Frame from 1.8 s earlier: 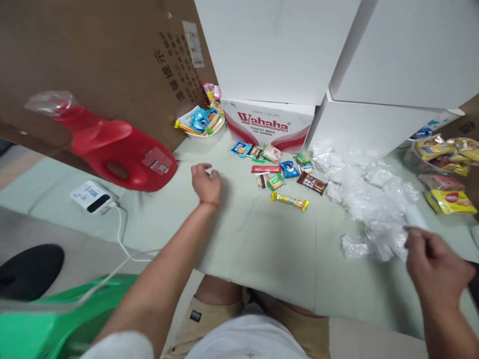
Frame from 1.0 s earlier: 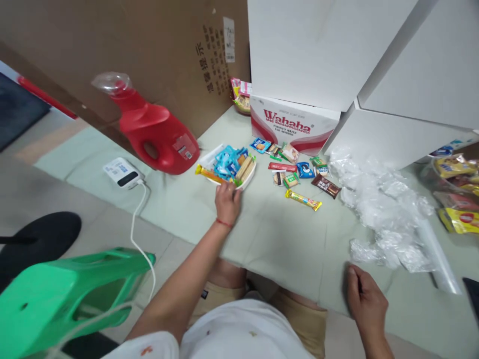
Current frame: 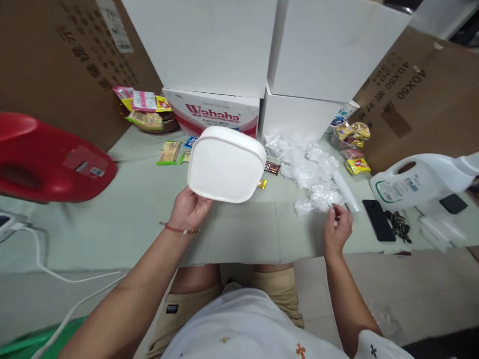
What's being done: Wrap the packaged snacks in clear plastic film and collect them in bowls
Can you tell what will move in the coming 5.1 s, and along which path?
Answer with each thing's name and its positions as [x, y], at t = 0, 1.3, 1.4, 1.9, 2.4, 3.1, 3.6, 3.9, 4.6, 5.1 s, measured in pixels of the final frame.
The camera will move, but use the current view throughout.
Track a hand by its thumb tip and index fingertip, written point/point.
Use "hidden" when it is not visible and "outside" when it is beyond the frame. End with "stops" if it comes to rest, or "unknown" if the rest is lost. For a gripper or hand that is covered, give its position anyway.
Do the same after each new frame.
white plastic bowl: [226, 166] [229, 213] [229, 213] [287, 229] [374, 167] [337, 158] stops
translucent pink bowl: [156, 120] [156, 120] [156, 120] [156, 120] [156, 120] [156, 120] [156, 120] [149, 116] [151, 152] [201, 136]
roll of plastic film: [345, 190] [342, 188] [353, 196] [362, 211] stops
bunch of pink, yellow and brown snack packets: [144, 105] [144, 105] [144, 105] [144, 105] [144, 105] [144, 105] [144, 105] [141, 103] [152, 142] [176, 158]
left hand: [201, 178]/[201, 163] [201, 223]/[206, 205] [202, 223]/[208, 205] [257, 218]/[265, 215] [222, 230]/[223, 229] [189, 225]/[195, 225] [151, 160]/[152, 154] [167, 136]/[159, 121] [175, 170]/[172, 169] [179, 150]/[181, 162]
right hand: [331, 210]/[331, 204] [348, 205]/[352, 201] [358, 213]/[362, 210] [325, 249]/[309, 233] [363, 182]/[363, 181] [330, 175]/[330, 171] [290, 241]/[287, 233] stops

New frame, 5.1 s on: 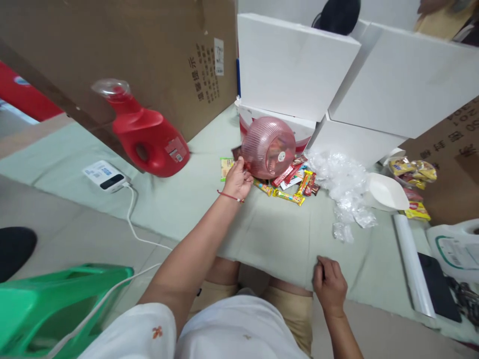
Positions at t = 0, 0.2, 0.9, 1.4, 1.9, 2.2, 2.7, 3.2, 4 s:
translucent pink bowl: [269, 148] [269, 151] [326, 228] [397, 216] [393, 184] [396, 188] stops
clear plastic film sheet: [343, 232] [343, 232] [343, 232] [343, 232] [343, 232] [343, 232] [282, 241] [279, 240] [283, 239]
left hand: [244, 154]/[242, 164] [247, 165]/[247, 174] [290, 238]/[289, 241] [277, 250]/[278, 253] [263, 251]/[266, 256] [264, 253]/[266, 257] [279, 240]/[275, 238] [278, 234]/[271, 238] [268, 240]/[260, 246]
right hand: [321, 265]/[316, 257] [321, 264]/[316, 257] [367, 300]/[362, 267] [394, 259]/[394, 260] [394, 204]/[397, 197] [359, 232]/[361, 234] [297, 245]/[295, 245] [284, 263]/[285, 250] [317, 244]/[312, 239]

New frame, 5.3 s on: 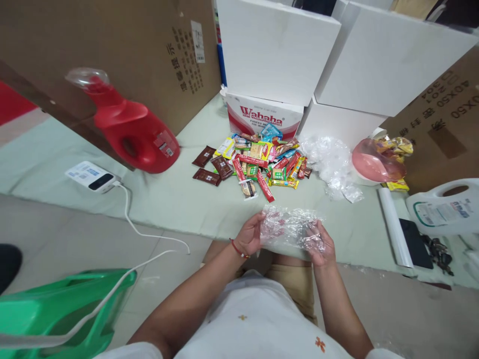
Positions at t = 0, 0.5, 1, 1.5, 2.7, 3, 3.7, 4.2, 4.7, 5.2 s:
clear plastic film sheet: [290, 227] [286, 227] [279, 223] [288, 232] [272, 227] [279, 225] [285, 232] [299, 231] stops
left hand: [268, 216]/[268, 216] [254, 219]/[251, 204] [293, 254]/[285, 240] [285, 221]/[282, 225] [240, 205]/[241, 218] [272, 224]/[263, 231] [249, 218]/[252, 224] [274, 223]/[275, 207] [275, 228]/[274, 208] [275, 229]/[273, 208]
right hand: [316, 222]/[316, 223] [319, 222]/[317, 224] [313, 214]/[308, 223] [314, 214]/[308, 224] [305, 217]/[305, 227] [305, 218]/[305, 226] [318, 223]/[320, 230] [339, 224]/[338, 224] [322, 208]/[322, 198] [312, 239]/[315, 219]

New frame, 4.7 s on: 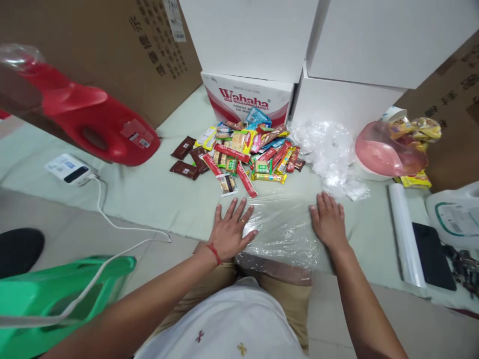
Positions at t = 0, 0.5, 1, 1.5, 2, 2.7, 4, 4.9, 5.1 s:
clear plastic film sheet: [281, 232] [280, 234] [281, 233] [270, 233] [270, 233] [270, 233] [270, 233] [265, 235] [264, 235]
bunch of yellow and red snack bars: [275, 170] [275, 170] [275, 170] [279, 184] [293, 159] [297, 172] [262, 215] [261, 225] [261, 226]
left hand: [254, 230]/[254, 207] [254, 230]/[254, 207] [252, 229]/[254, 208] [245, 220]/[255, 209] [240, 219]/[248, 208] [241, 217]/[249, 205] [221, 248]/[230, 237] [230, 250]/[240, 248] [231, 250]/[240, 248]
right hand: [312, 209]/[315, 196] [296, 245]/[300, 222] [308, 215]/[302, 207] [282, 192]/[285, 190] [279, 158]/[295, 162] [284, 186]/[292, 171] [283, 280]/[282, 255] [271, 234]/[266, 216] [267, 236]/[266, 216]

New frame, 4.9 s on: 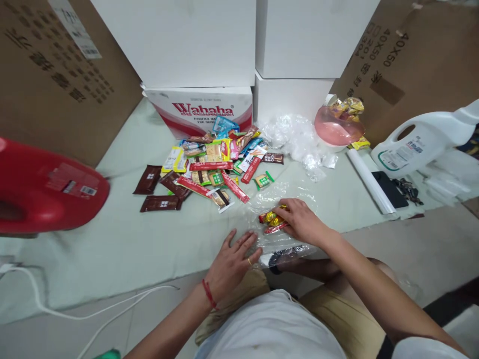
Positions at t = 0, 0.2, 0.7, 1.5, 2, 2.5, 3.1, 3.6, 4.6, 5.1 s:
clear plastic film sheet: [275, 229] [275, 230] [274, 227] [278, 210] [286, 210] [284, 212] [281, 219] [272, 223] [277, 218] [280, 219]
bunch of yellow and red snack bars: [273, 219] [273, 221] [277, 218] [277, 216] [287, 216] [289, 219] [280, 220] [274, 223] [275, 218] [278, 218]
left hand: [252, 258]/[261, 251] [253, 257]/[260, 251] [246, 247]/[252, 246] [251, 215]/[252, 206] [287, 228]/[287, 217] [281, 218]/[285, 220] [274, 216]/[268, 194] [238, 226]/[244, 234] [277, 226]/[280, 222] [277, 228]/[280, 220]
right hand: [283, 224]/[272, 211] [281, 228]/[272, 212] [283, 250]/[279, 210] [301, 208]/[303, 211] [309, 206]/[307, 208] [281, 192]/[279, 191] [291, 226]/[274, 222] [287, 227]/[276, 229] [297, 221]/[285, 219] [296, 209]/[298, 215]

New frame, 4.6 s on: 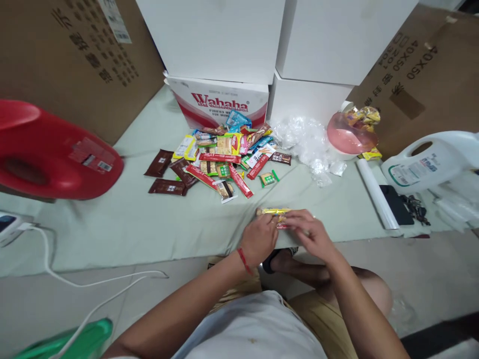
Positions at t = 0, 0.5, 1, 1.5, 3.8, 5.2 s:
clear plastic film sheet: [277, 217] [280, 219] [272, 217] [278, 211] [351, 137] [351, 137]
bunch of yellow and red snack bars: [275, 217] [278, 218] [272, 217] [278, 212] [351, 137] [351, 137]
clear plastic film sheet: hidden hidden hidden hidden [322, 165] [289, 201]
left hand: [277, 225]/[280, 222] [276, 228]/[280, 220] [246, 226]/[261, 219] [275, 238]/[283, 215] [276, 198]/[279, 201] [277, 191]/[273, 194]
right hand: [297, 223]/[286, 220] [297, 212]/[298, 218] [279, 227]/[277, 212] [274, 243]/[270, 218] [321, 143]/[328, 148] [301, 204]/[303, 203]

